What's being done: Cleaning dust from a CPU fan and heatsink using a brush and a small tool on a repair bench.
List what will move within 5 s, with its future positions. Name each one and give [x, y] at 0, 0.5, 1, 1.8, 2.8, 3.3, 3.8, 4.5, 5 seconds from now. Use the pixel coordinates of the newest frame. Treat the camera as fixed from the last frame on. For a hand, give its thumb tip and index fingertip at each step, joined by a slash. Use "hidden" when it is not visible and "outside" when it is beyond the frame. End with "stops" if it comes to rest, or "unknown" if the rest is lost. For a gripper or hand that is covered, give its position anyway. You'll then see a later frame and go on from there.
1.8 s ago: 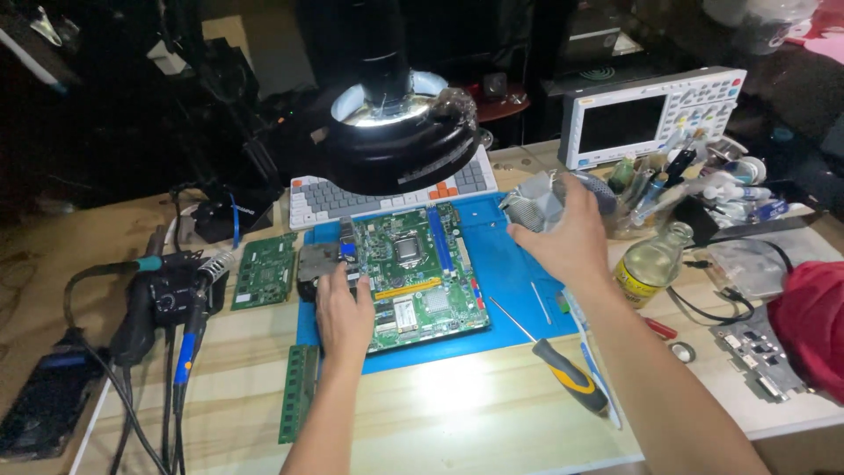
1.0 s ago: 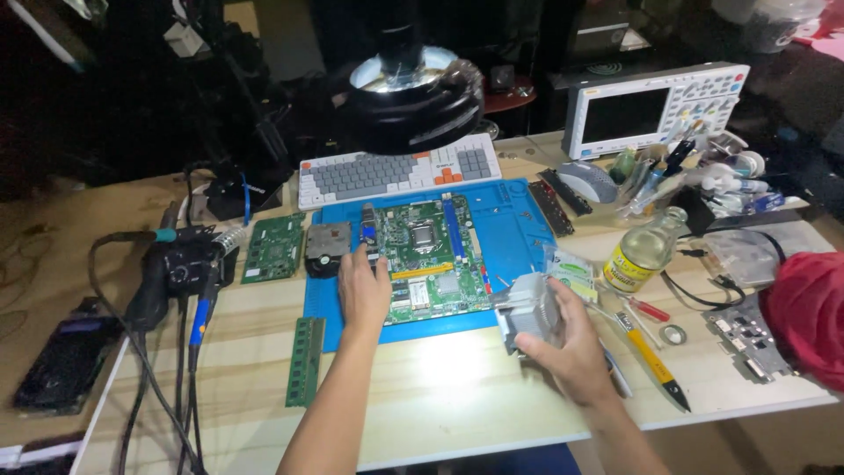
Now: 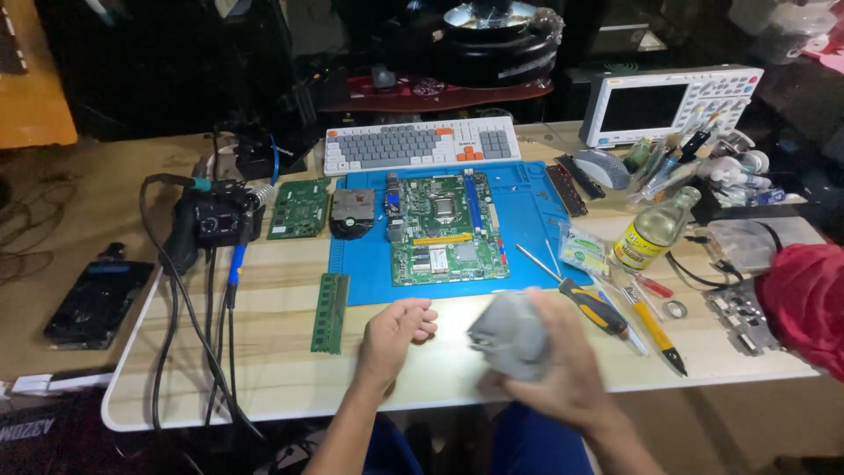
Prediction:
CPU cooler (black fan on aluminium heatsink): [509, 335] [471, 336] [468, 320] [468, 320] [465, 335] [463, 326] [466, 324] [460, 321] [453, 319]
left hand: [418, 313]/[428, 303] [448, 347]/[450, 321] [441, 339]/[438, 302] [447, 330]/[442, 305] [453, 364]/[431, 335] [454, 354]/[429, 309] [453, 345]/[437, 339] [454, 345]/[427, 334] [439, 332]/[429, 340]
right hand: [506, 381]/[536, 293] [452, 378]/[492, 293] [467, 365]/[497, 297] [469, 367]/[497, 304] [480, 341]/[486, 343] [490, 315]/[497, 356] [489, 301]/[505, 365] [486, 347]/[492, 357] [479, 358]/[490, 351]

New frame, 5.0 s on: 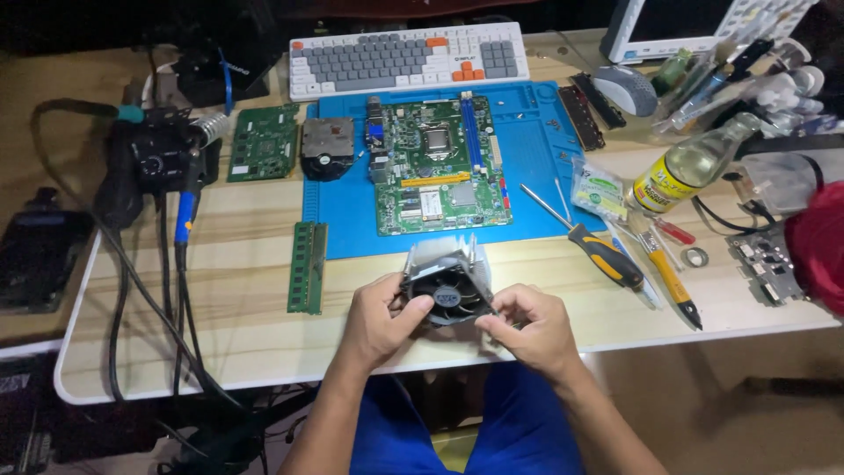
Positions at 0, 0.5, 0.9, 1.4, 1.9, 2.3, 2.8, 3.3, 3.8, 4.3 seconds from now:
left hand: [431, 300]/[419, 307] [435, 313]/[439, 314] [444, 323]/[423, 313] [441, 322]/[415, 262] [433, 316]/[420, 310] [419, 293]/[412, 304] [415, 275]/[415, 300] [419, 278]/[416, 306] [419, 284]/[418, 303] [426, 281]/[430, 285]
right hand: [476, 324]/[488, 315] [471, 330]/[494, 326] [478, 322]/[493, 317] [491, 302]/[484, 285] [479, 314]/[483, 321] [478, 331]/[485, 323] [470, 325]/[485, 278] [473, 315]/[485, 283] [473, 325]/[483, 301] [683, 267]/[681, 258]

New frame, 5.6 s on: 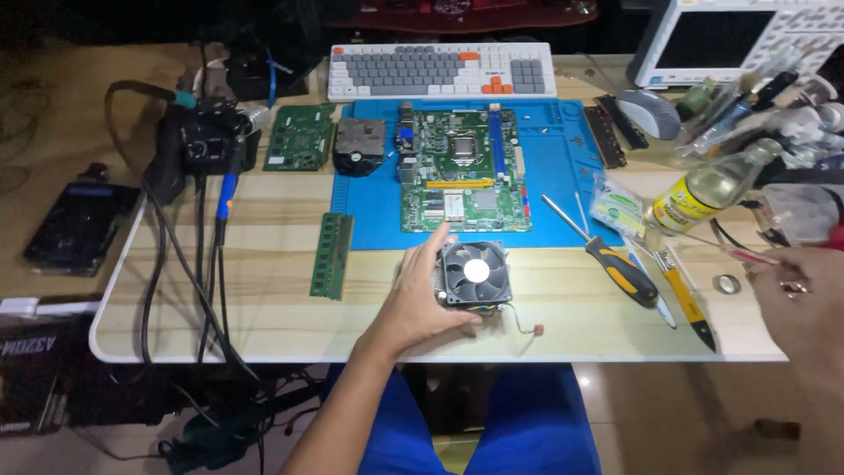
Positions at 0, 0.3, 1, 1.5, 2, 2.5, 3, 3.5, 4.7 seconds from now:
small red-handled screwdriver: [749, 256] [778, 252] [580, 320] [577, 341] [585, 338] [516, 232] [503, 225] [490, 220] [446, 248]
left hand: [474, 328]/[446, 225] [463, 321]/[444, 230] [466, 327]/[448, 232] [474, 325]/[452, 242] [483, 323]/[452, 238] [469, 321]/[453, 244] [471, 325]/[452, 244] [471, 323]/[451, 243] [476, 329]/[465, 253]
right hand: [763, 269]/[765, 258] [818, 254]/[799, 236] [584, 336]/[610, 293] [580, 353]/[605, 320] [594, 361]/[620, 322] [513, 242]/[523, 196] [499, 233]/[500, 187] [484, 227]/[479, 182] [461, 226]/[456, 235]

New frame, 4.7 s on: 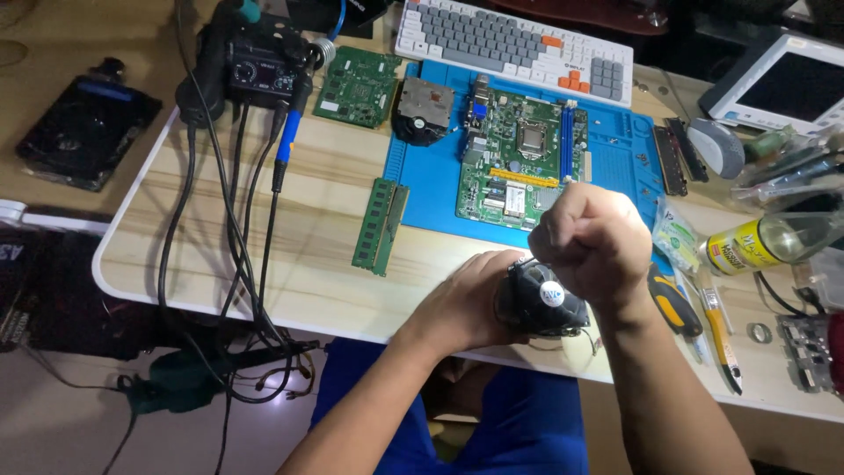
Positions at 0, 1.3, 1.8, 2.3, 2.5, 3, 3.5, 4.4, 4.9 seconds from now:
small red-handled screwdriver: [537, 253] [538, 249] [535, 246] [541, 251] [542, 243] [535, 254] [552, 247] [556, 245] [563, 242]
right hand: [575, 236]/[561, 243] [578, 223]/[579, 215] [571, 217]/[568, 211] [586, 226]/[581, 228] [566, 214]/[551, 200] [580, 213]/[553, 203] [549, 229]/[571, 204] [552, 235]/[563, 212] [569, 225]/[571, 206]

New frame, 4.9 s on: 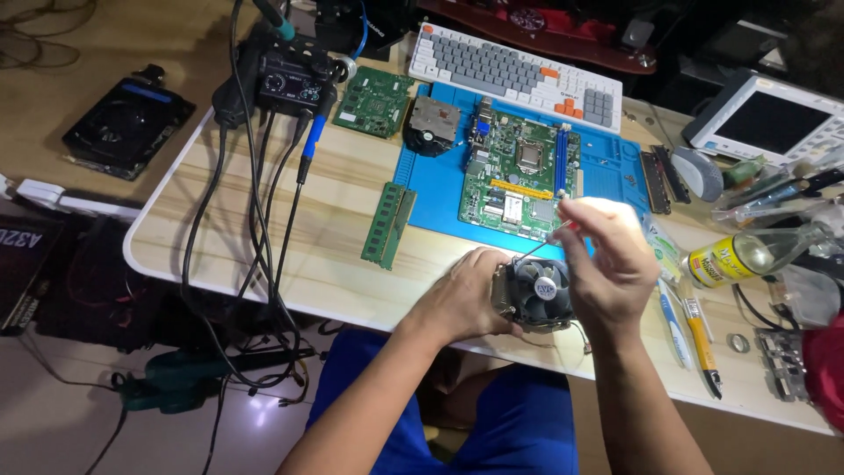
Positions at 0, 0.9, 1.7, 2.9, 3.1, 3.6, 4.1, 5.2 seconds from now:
CPU cooler (black fan on aluminium heatsink): [537, 292] [537, 290] [518, 296] stops
small red-handled screwdriver: [555, 237] [558, 232] [577, 244] hidden hidden hidden hidden hidden
large screwdriver with black and yellow handle: [637, 317] [637, 317] [637, 317] [637, 317] [637, 317] [661, 318] [798, 393] [765, 359]
left hand: [519, 340]/[510, 263] [503, 280]/[509, 262] [511, 269]/[504, 273] [544, 230]/[542, 227] [598, 204]/[597, 203] [606, 200]/[597, 204] [626, 186]/[618, 189] [531, 342]/[526, 254]
right hand: [561, 223]/[562, 205] [565, 228]/[573, 202] [566, 240]/[578, 217] [723, 372]/[738, 344] [639, 357]/[635, 335] [608, 352]/[622, 352] [748, 435]/[762, 417] [765, 400]/[786, 384]

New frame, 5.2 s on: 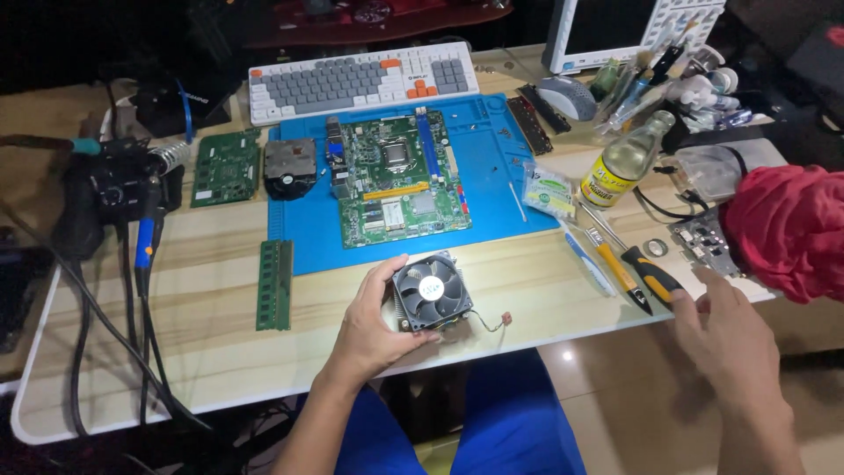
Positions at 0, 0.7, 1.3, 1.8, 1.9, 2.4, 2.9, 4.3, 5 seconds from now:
small red-handled screwdriver: hidden [562, 313] [521, 303] [474, 269] [467, 264] [469, 275] [468, 269] [482, 274] [481, 273]
right hand: [684, 299]/[702, 274] [567, 329]/[593, 306] [510, 318]/[537, 296] [478, 278]/[469, 252] [474, 275]/[463, 248] [464, 282]/[463, 264] [480, 260]/[451, 266] [463, 277]/[471, 254] [485, 266]/[471, 254]

